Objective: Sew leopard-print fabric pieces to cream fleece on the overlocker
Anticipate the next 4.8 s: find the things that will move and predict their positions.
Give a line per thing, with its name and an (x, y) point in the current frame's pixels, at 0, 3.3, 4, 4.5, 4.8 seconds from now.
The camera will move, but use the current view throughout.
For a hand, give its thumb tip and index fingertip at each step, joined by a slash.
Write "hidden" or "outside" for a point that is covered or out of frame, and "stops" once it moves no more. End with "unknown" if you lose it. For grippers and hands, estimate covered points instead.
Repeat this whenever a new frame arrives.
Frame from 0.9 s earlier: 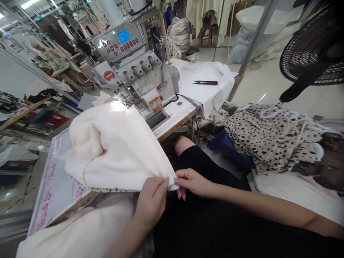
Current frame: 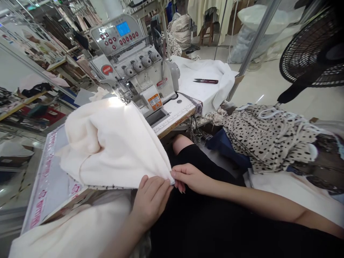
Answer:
cream fleece and leopard-print hood: (112, 145) (113, 116) (105, 113) (99, 107) (95, 110)
left hand: (166, 187)/(170, 182) (142, 155)/(142, 147) (117, 125)/(119, 117) (108, 114)/(113, 110) (105, 110)/(110, 105)
right hand: (169, 172)/(176, 183) (151, 131)/(148, 137) (151, 127)/(150, 133) (141, 118)/(140, 123) (136, 111)/(133, 116)

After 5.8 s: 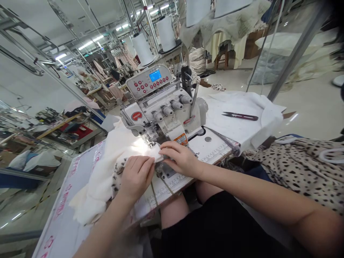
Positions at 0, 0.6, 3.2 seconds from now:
cream fleece and leopard-print hood: (113, 168) (113, 169) (96, 199)
left hand: (152, 165)/(155, 160) (152, 165)/(155, 158) outside
right hand: (165, 159)/(159, 154) (164, 157)/(160, 156) (181, 163)/(180, 164)

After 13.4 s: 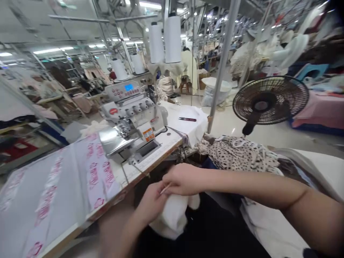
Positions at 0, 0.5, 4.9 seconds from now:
cream fleece piece: (173, 211) (118, 175) (125, 165)
left hand: (172, 190)/(174, 190) (90, 178)/(90, 174) unknown
right hand: (170, 191)/(168, 189) (124, 140)/(128, 140) (201, 176)/(201, 175)

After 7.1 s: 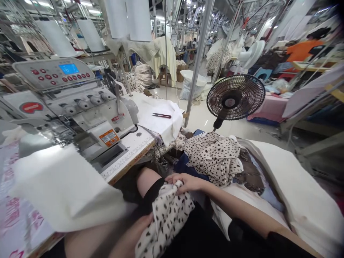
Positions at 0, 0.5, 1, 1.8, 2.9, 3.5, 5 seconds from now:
leopard-print piece with white ears: (167, 219) (175, 231) (169, 238) (156, 193) (154, 203) (153, 206) (147, 202)
right hand: (177, 196)/(176, 191) (186, 217)/(180, 205) (193, 210)/(192, 206) (189, 199)/(181, 195) (188, 211)/(179, 212) (174, 193)/(178, 196) (173, 201)/(173, 195)

